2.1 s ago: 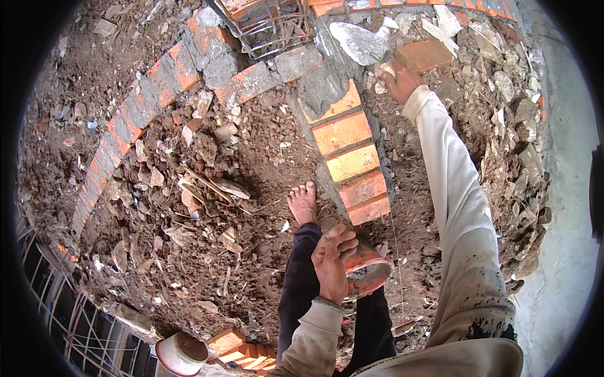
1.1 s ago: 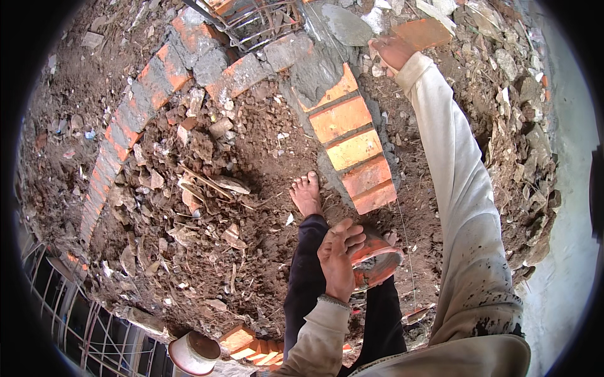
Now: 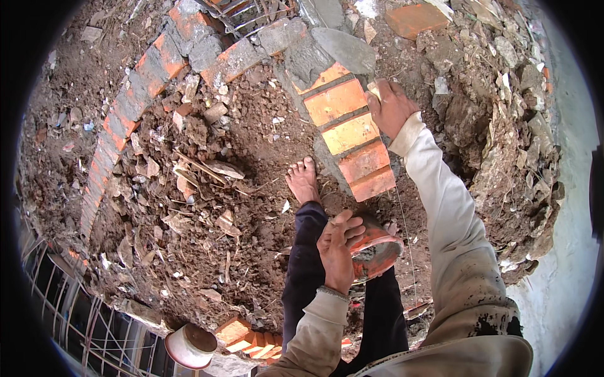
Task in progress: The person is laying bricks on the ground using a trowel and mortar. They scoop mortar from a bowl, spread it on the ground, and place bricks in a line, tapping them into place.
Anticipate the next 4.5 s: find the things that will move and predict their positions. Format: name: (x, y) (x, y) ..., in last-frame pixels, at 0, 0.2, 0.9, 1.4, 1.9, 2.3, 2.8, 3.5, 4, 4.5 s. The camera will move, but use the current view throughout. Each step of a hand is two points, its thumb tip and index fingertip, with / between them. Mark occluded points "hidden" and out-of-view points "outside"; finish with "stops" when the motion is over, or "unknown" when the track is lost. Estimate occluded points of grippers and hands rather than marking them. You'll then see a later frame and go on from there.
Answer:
steel trowel with wooden handle: (348, 53) (346, 43) (334, 85) (345, 37) (337, 65) (340, 52) (360, 70) (345, 59) (334, 70) (333, 57)
right hand: (373, 98)/(378, 83) (372, 86)/(375, 67) (342, 123)/(345, 114) (344, 83)/(353, 75) (356, 99)/(358, 100) (358, 82)/(359, 86) (362, 113)/(365, 107) (352, 112)/(365, 96) (348, 119)/(358, 100) (362, 106)/(363, 83)

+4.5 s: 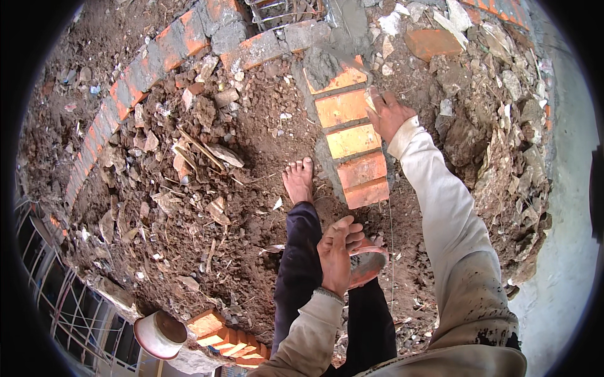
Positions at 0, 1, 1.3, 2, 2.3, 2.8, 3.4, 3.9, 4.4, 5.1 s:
steel trowel with wooden handle: (351, 64) (335, 55) (340, 72) (343, 72) (313, 102) (314, 91) (347, 123) (380, 255) (368, 249) (346, 266)
left hand: (341, 223)/(351, 220) (343, 219)/(353, 215) (345, 222)/(354, 219) (342, 228)/(351, 223) (337, 228)/(346, 222) (317, 233)/(327, 226) (317, 237)/(329, 231) (330, 262)/(338, 254) (331, 259)/(322, 250) (345, 263)/(336, 258)
right hand: (371, 114)/(375, 93) (383, 92)/(376, 72) (368, 97)/(369, 89) (363, 101)/(370, 97) (348, 126)/(338, 135) (331, 123)/(312, 132) (359, 161)/(366, 156) (389, 281)/(393, 269) (367, 274)/(370, 264) (343, 284)/(345, 277)

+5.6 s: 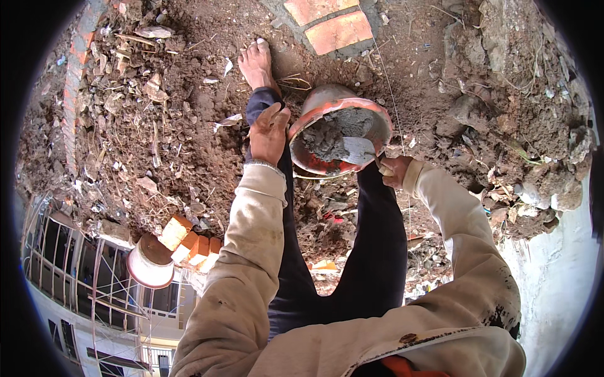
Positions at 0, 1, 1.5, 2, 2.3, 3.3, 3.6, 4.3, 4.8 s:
steel trowel with wooden handle: (359, 151) outside (369, 58) (339, 145) (347, 146) outside outside outside outside
left hand: (289, 113)/(282, 108) (281, 120)/(301, 114) (258, 121)/(277, 110) (254, 133)/(272, 122) (241, 132)/(258, 120) (217, 116)/(239, 104) (101, 124)/(106, 83) (239, 32)/(235, 23) unknown
right hand: (386, 182)/(380, 168) outside (417, 109)/(416, 81) (359, 168)/(360, 161) (380, 160)/(370, 146) outside outside outside outside

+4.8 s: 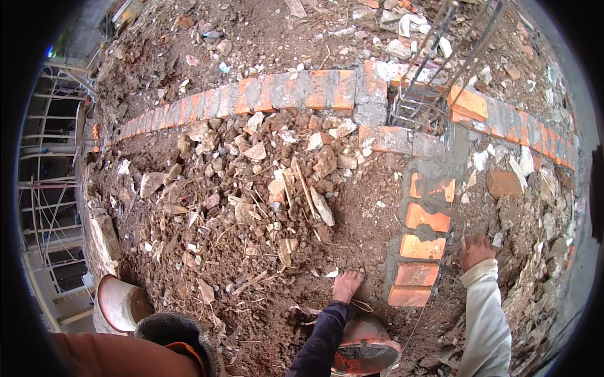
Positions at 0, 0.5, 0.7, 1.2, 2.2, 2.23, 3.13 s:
steel trowel with wooden handle: (444, 235) (448, 214) (451, 210) (451, 224) (459, 209) (457, 209) (442, 211)
left hand: (323, 340)/(332, 311) (362, 310)/(345, 268) (331, 343)/(286, 302) (395, 349)/(395, 339) (401, 350)/(403, 341) stops

